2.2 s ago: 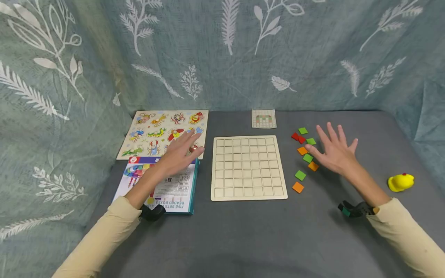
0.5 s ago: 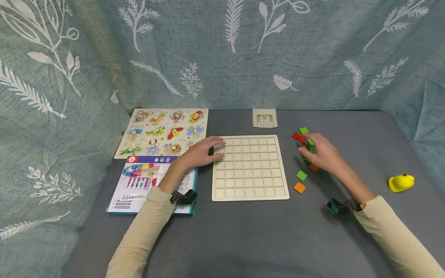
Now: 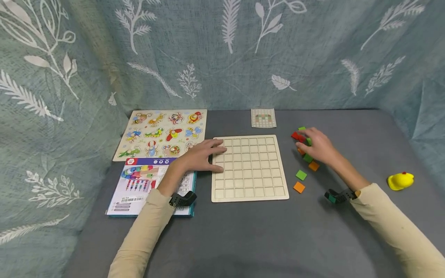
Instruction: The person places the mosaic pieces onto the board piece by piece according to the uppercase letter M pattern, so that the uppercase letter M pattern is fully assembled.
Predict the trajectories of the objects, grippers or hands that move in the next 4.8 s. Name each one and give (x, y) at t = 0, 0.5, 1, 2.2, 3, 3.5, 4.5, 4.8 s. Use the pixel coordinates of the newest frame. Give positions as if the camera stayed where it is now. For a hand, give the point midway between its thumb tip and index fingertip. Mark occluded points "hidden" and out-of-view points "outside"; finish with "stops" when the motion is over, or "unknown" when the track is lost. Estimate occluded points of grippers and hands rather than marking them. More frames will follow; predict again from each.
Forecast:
red quarter-circle mosaic piece: (295, 136) (295, 136) (295, 136) (290, 141) (287, 141) (288, 142) (288, 144) (288, 145)
right hand: (286, 139) (286, 139) (285, 140) (279, 148) (277, 146) (277, 146) (277, 148) (277, 150)

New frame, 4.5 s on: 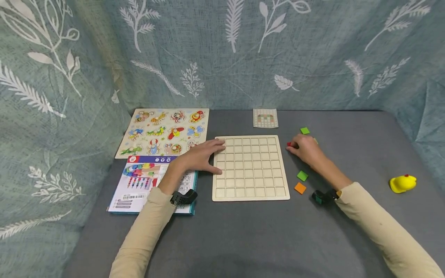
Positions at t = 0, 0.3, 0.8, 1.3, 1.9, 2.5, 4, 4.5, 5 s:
red quarter-circle mosaic piece: (290, 144) (290, 146) (290, 147) (261, 150) (230, 156) stops
right hand: (279, 149) (279, 150) (280, 151) (252, 152) (222, 158) (221, 160) (294, 129) (291, 132) (292, 133)

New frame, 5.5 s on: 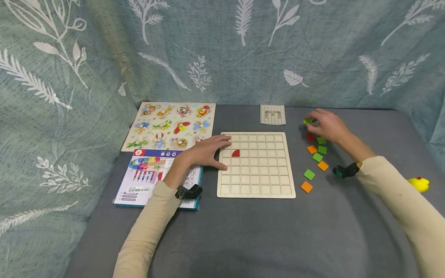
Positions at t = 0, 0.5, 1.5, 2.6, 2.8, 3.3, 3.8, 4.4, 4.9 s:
green square mosaic piece: (308, 121) (253, 152) (245, 153) stops
right hand: (294, 126) (244, 153) (235, 155) (239, 156) (261, 156) (294, 151) stops

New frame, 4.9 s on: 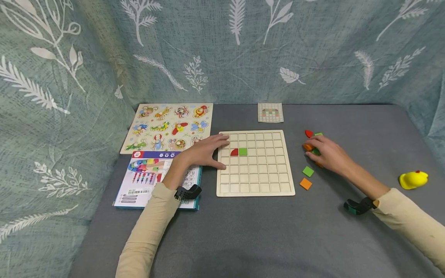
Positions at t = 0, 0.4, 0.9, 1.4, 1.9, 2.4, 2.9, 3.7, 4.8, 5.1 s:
orange square mosaic piece: (308, 147) (306, 147) (305, 145) (260, 152) (252, 151) stops
right hand: (294, 149) (294, 151) (293, 148) (251, 155) (242, 154) (241, 154) (242, 155) (242, 156) (309, 148) (309, 147)

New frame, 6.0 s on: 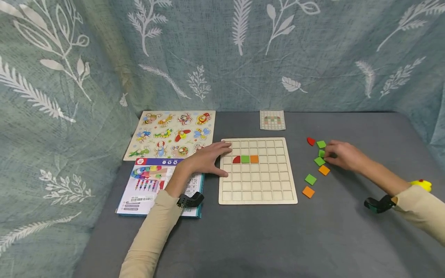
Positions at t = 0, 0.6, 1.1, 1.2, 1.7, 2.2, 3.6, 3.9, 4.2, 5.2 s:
green square mosaic piece: (322, 154) (322, 154) (321, 149) (318, 148) (281, 159) (265, 159) stops
right hand: (314, 161) (313, 161) (311, 154) (307, 152) (270, 161) (255, 160) stops

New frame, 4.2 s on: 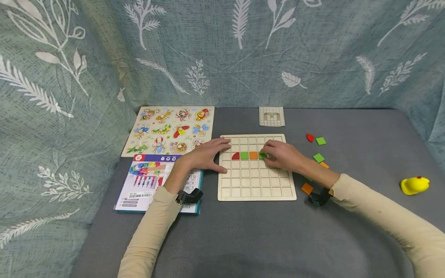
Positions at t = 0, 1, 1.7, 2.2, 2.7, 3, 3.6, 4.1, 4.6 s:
right hand: (253, 157) (253, 155) (252, 156) (252, 157) (252, 157) (252, 157) (253, 156) (280, 140) (295, 140)

